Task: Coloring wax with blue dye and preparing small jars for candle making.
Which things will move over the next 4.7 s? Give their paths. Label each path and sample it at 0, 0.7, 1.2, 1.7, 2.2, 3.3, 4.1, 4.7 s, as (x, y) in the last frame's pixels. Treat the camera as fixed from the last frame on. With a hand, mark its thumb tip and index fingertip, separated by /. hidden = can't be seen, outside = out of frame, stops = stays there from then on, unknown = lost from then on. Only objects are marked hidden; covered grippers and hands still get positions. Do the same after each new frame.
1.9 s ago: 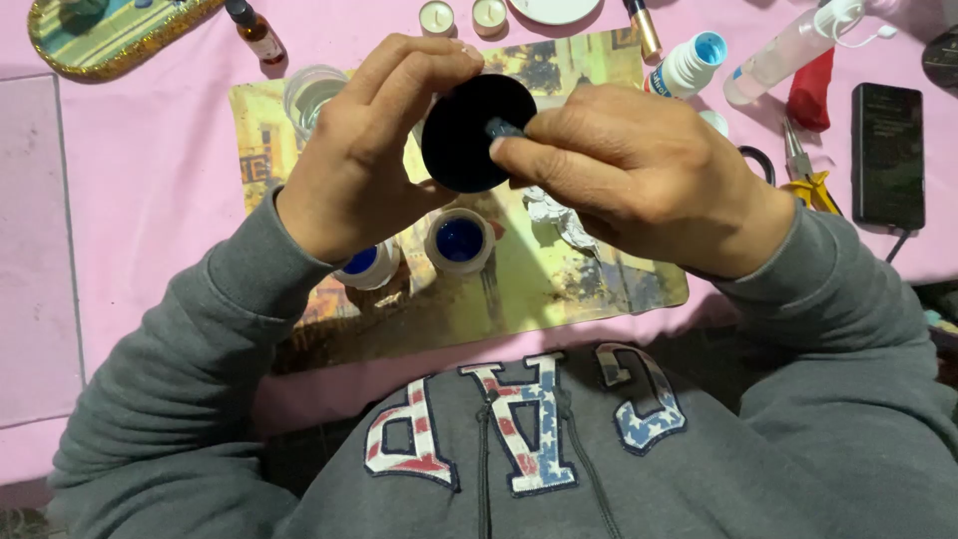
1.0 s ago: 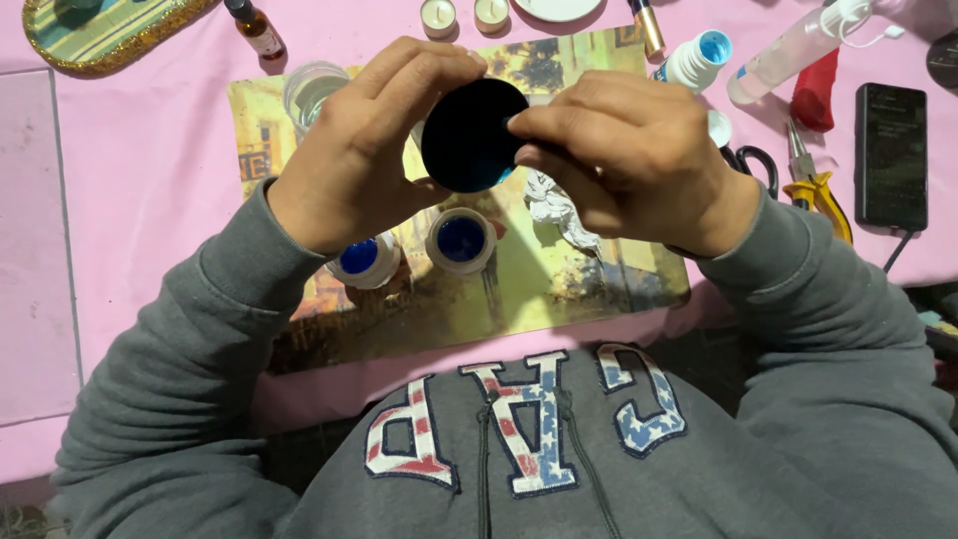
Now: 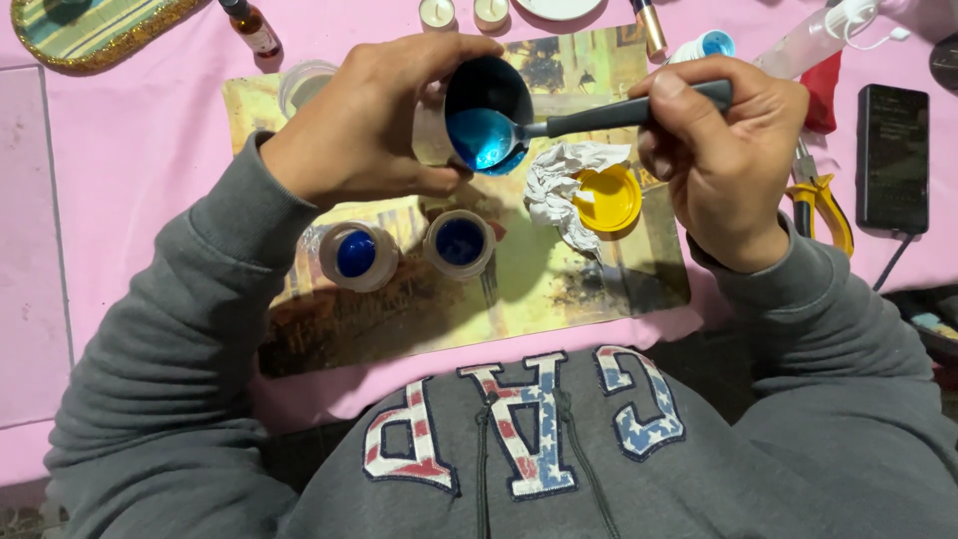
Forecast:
metal cup with blue wax: (476, 115) (473, 109) (466, 111) (458, 109) stops
black-handled metal spoon: (584, 120) (596, 95) (600, 68) (592, 65) (585, 61) (577, 63) (620, 113) (526, 221)
small jar with blue wax: (359, 256) (359, 256) (359, 256) (359, 256) (357, 254) (349, 254) (434, 202) (438, 217)
left hand: (462, 179)/(494, 48) (456, 163)/(474, 63) (477, 181)/(464, 44) (366, 230)/(330, 150) (380, 302)/(347, 204) (382, 285)/(356, 211) (482, 245)/(452, 136) (489, 268)/(460, 157)
right hand: (662, 78)/(649, 99) (680, 52)/(668, 67) (693, 6)/(676, 40) outside/(666, 25) outside/(655, 19) outside/(643, 21) (769, 4)/(727, 36) (582, 274)/(561, 225)

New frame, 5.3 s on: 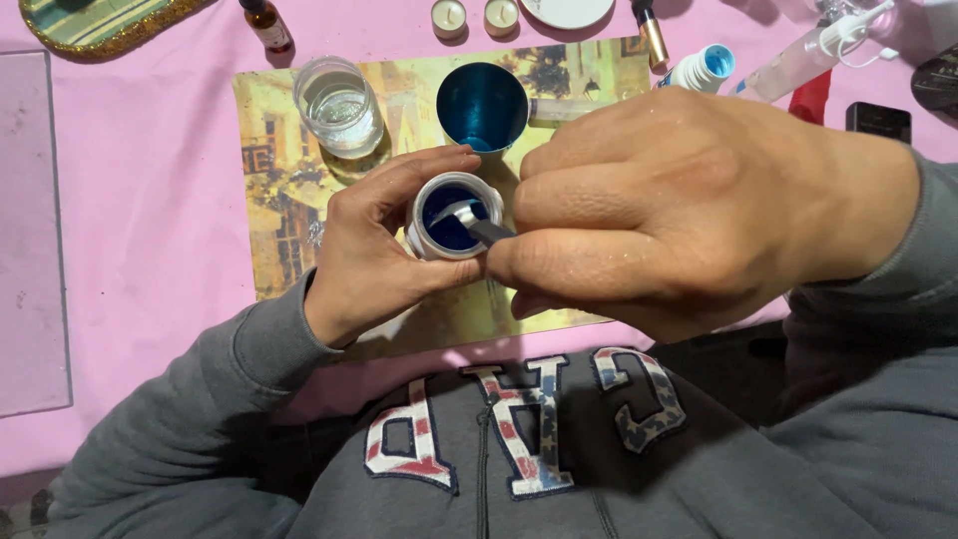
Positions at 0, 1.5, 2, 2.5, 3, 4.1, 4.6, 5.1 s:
black-handled metal spoon: (493, 234) (505, 226) (493, 227) (497, 228) (497, 229) (531, 213) (607, 147) (590, 75)
right hand: (553, 284)/(494, 252) (573, 263)/(517, 240) (527, 259)/(506, 249) (559, 265)/(509, 247) (557, 263)/(507, 246) (579, 256)/(562, 218) (697, 90)/(663, 83) outside/(712, 26)

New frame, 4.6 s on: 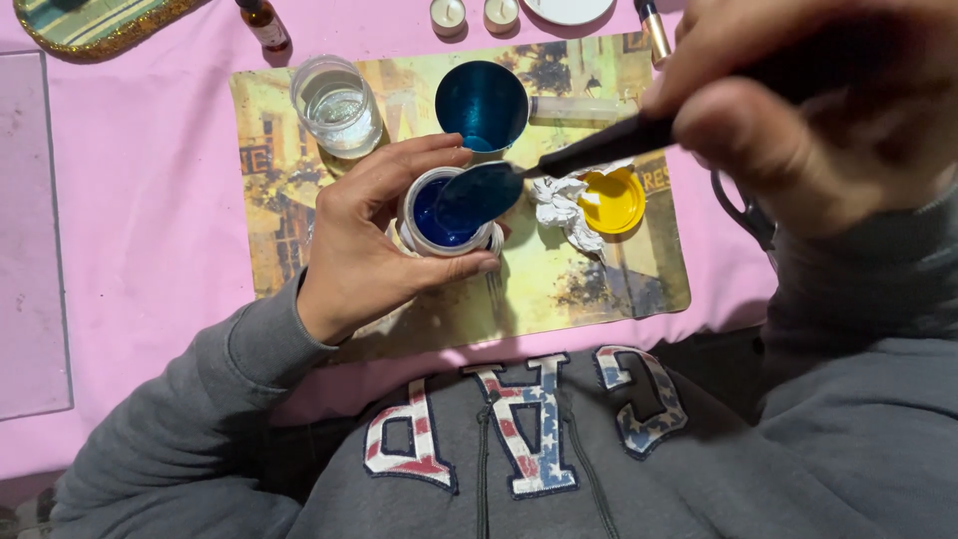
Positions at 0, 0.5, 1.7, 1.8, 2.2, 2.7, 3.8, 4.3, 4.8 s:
metal cup with blue wax: (482, 109) (482, 109) (482, 109) (482, 109) (482, 109) (482, 109) (506, 170) (516, 180) (513, 175)
black-handled metal spoon: (606, 145) (589, 71) hidden hidden (528, 83) (513, 88) (552, 162) (549, 172) (548, 162)
small jar with blue wax: (448, 213) (445, 220) (339, 169) (341, 172) (351, 218) (336, 204) stops
left hand: (494, 262)/(465, 154) (490, 261)/(460, 151) (356, 178)/(349, 118) (359, 185)/(348, 121) (384, 245)/(356, 175) (387, 210)/(325, 119) (523, 204)/(465, 108) (527, 214)/(485, 121) (523, 201)/(497, 117)
right hand: (699, 87)/(664, 80) outside/(714, 20) unknown

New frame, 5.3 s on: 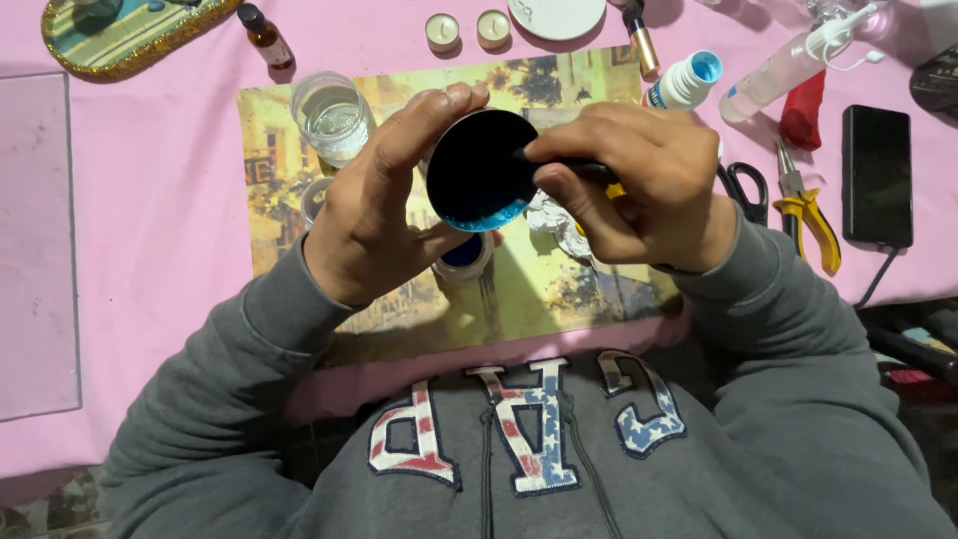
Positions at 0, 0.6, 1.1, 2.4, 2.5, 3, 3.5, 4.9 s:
metal cup with blue wax: (481, 166) (492, 149) (498, 129) (499, 130) (497, 124) (471, 119) (462, 121) (457, 126)
black-handled metal spoon: (557, 165) (592, 183) (603, 145) (609, 150) (608, 143) (619, 92) (604, 74) (503, 218)
left hand: (497, 208)/(445, 108) (485, 182)/(455, 73) (466, 165)/(484, 31) (473, 183)/(524, 13) (472, 175)/(524, 8) (462, 171)/(484, 8) (453, 177)/(449, 9) (325, 246)/(329, 216)
right hand: (541, 173)/(535, 152) (677, 162)/(648, 171) (682, 107)/(657, 129) (687, 113)/(663, 135) (683, 107)/(667, 124) (714, 35)/(690, 63) (683, 11)/(666, 45) (468, 218)/(489, 213)

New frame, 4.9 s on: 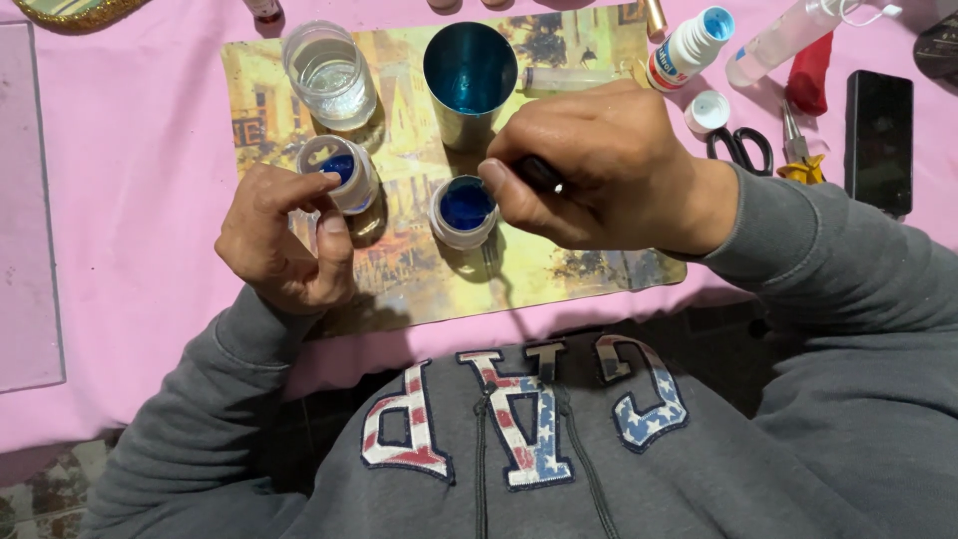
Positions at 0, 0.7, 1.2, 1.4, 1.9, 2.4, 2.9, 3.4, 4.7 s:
black-handled metal spoon: (521, 174) (507, 186) (497, 196) (480, 205) (465, 215) (466, 217) hidden hidden (565, 125)
right hand: (485, 173)/(505, 170) (467, 184)/(492, 183) (462, 190)/(507, 192) (453, 200)/(508, 201) (452, 210)/(482, 207) (454, 212)/(488, 208) (453, 217)/(481, 214) (449, 220)/(475, 212) (605, 47)/(595, 80)

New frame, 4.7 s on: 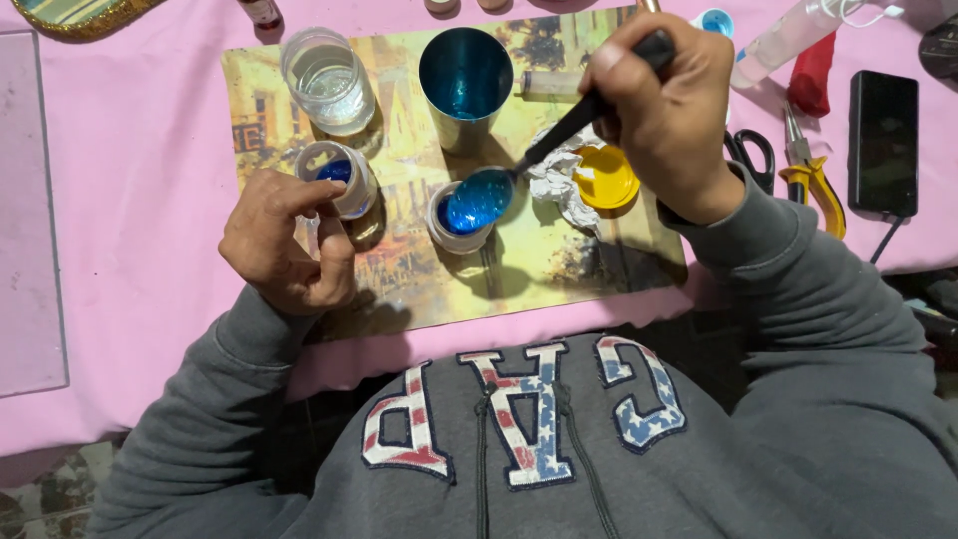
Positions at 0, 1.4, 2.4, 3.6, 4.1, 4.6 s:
black-handled metal spoon: (561, 130) (564, 121) (514, 30) hidden hidden hidden
left hand: (325, 224)/(338, 192) (323, 224)/(337, 191) (329, 210)/(339, 192) (327, 210)/(333, 184) (341, 216)/(356, 193) (338, 205)/(348, 193)
right hand: (601, 53)/(591, 86) (600, 41)/(606, 65) outside/(540, 9) unknown

